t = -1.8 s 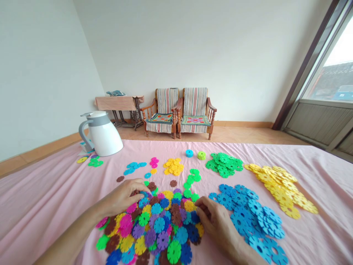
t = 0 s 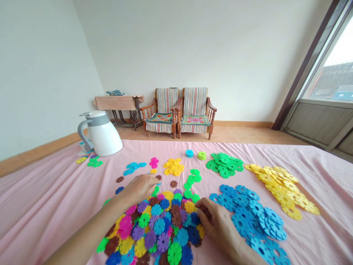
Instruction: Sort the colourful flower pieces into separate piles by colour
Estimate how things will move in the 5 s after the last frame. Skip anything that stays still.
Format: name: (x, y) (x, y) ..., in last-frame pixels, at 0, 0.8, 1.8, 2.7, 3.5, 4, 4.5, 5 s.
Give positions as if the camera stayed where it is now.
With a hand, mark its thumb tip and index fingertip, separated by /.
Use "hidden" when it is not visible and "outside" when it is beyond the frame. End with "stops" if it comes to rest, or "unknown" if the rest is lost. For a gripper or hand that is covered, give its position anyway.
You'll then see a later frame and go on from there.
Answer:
light blue flower piece: (156, 211) (156, 211) (156, 211) (156, 211) (157, 208) (132, 170) (131, 172) hidden
light blue flower piece: hidden hidden hidden hidden hidden hidden (155, 206) (131, 175)
left hand: (156, 186)/(159, 190) (138, 198)/(144, 196) (136, 173)/(133, 174) (143, 173)/(147, 173) (167, 200)/(169, 205) (137, 173)/(138, 171) (154, 209)/(163, 206) (135, 175)/(140, 171)

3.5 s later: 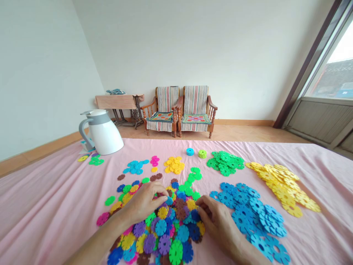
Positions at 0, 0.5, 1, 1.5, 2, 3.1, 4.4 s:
light blue flower piece: (158, 205) (132, 168) (132, 170) hidden hidden hidden hidden
light blue flower piece: hidden hidden (155, 203) (132, 173) (123, 182) stops
green flower piece: (196, 197) (196, 197) (196, 197) (196, 197) (196, 197) (194, 194) (192, 180)
left hand: (168, 198)/(170, 202) (138, 171)/(139, 169) (155, 206)/(164, 204) (136, 173)/(141, 169) (176, 192)/(180, 182) (178, 209)/(184, 200) (176, 211)/(183, 202)
right hand: (200, 209)/(197, 212) (201, 209)/(197, 211) (200, 209)/(197, 211) (200, 209)/(197, 211) (200, 208)/(197, 211) (198, 194)/(198, 193) (192, 186)/(185, 185)

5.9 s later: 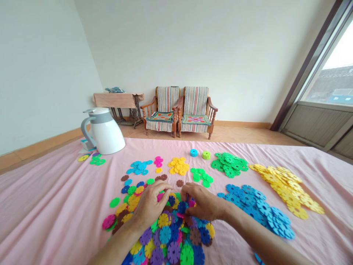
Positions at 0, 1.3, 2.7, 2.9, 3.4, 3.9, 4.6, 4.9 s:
brown flower piece: (164, 177) (164, 177) (167, 179) (170, 182) stops
yellow flower piece: hidden (174, 196) (174, 196) (174, 196) (174, 196) (174, 196) (175, 187) (174, 169)
left hand: (170, 190)/(175, 190) (130, 180)/(128, 184) (159, 181)/(162, 184) (158, 186)/(162, 189) (161, 183)/(162, 182) (169, 170)/(170, 169) (172, 187)/(172, 187) (171, 172)/(171, 170)
right hand: (192, 211)/(185, 203) (201, 205)/(198, 201) (204, 203)/(200, 202) (204, 205)/(199, 202) (205, 205)/(200, 208) stops

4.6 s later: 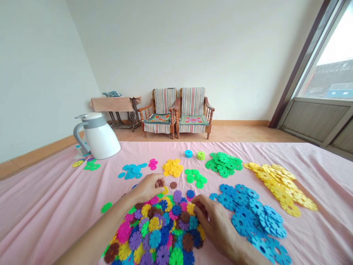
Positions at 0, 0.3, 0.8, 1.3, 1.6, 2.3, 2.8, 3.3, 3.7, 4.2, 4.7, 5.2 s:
yellow flower piece: (164, 191) (165, 171) (168, 174) hidden hidden hidden hidden hidden hidden hidden hidden hidden
yellow flower piece: hidden hidden (167, 202) (164, 198) (167, 173) (169, 174) hidden hidden hidden hidden hidden hidden
yellow flower piece: hidden hidden hidden hidden (163, 198) (164, 197) (170, 175) (170, 175) hidden hidden hidden hidden
left hand: (164, 190)/(165, 190) (164, 175)/(165, 173) (164, 205)/(167, 201) (161, 201)/(161, 199) (168, 175)/(165, 174) (163, 199)/(168, 196) (167, 178)/(169, 177) outside/(174, 225) (164, 237)/(168, 215) (143, 207)/(147, 202) (164, 220)/(167, 214) (131, 173)/(130, 173)
right hand: (196, 206)/(192, 210) (197, 206)/(192, 211) (197, 207)/(192, 211) (197, 207)/(192, 210) (197, 207)/(192, 210) (198, 207)/(193, 210) (197, 206)/(193, 211) (206, 191)/(201, 192) (207, 218)/(202, 212) (201, 194)/(197, 194) (174, 217)/(167, 207) (195, 209)/(191, 209)

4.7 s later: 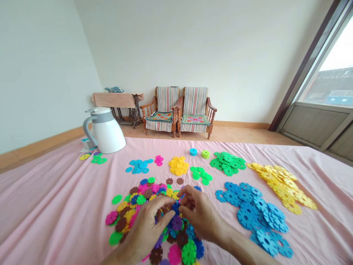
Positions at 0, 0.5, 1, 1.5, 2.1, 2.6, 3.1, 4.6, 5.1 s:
dark blue flower piece: (144, 182) (144, 182) (144, 182) (144, 182) (140, 177) (141, 175) (144, 179) (160, 160) (170, 155)
left hand: (175, 212)/(177, 207) (139, 167)/(137, 168) (139, 187)/(138, 188) (138, 197)/(135, 197) (139, 181)/(140, 179) (140, 180)/(141, 175) (144, 184)/(146, 179) (164, 159)/(160, 159) (168, 151)/(166, 151)
right hand: (184, 210)/(177, 200) (203, 203)/(200, 203) (206, 198)/(204, 199) (207, 197)/(206, 199) (207, 198)/(205, 202) (207, 200)/(205, 203) (207, 200)/(205, 204) (208, 201)/(205, 206) (207, 203)/(204, 207)

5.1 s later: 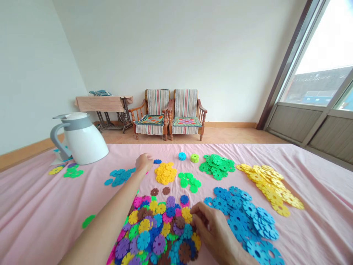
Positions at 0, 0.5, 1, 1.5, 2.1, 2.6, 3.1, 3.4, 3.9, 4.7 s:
pink flower piece: hidden (123, 205) (124, 206) (126, 203) (129, 190) (139, 181) (139, 177) stops
left hand: (155, 157)/(153, 158) (127, 196)/(130, 193) (124, 209)/(122, 203) (129, 207)/(130, 200) (133, 193)/(131, 190) (143, 188)/(142, 188) (138, 205)/(140, 203) (135, 205)/(141, 200) (132, 203)/(135, 203) (127, 206)/(126, 203)

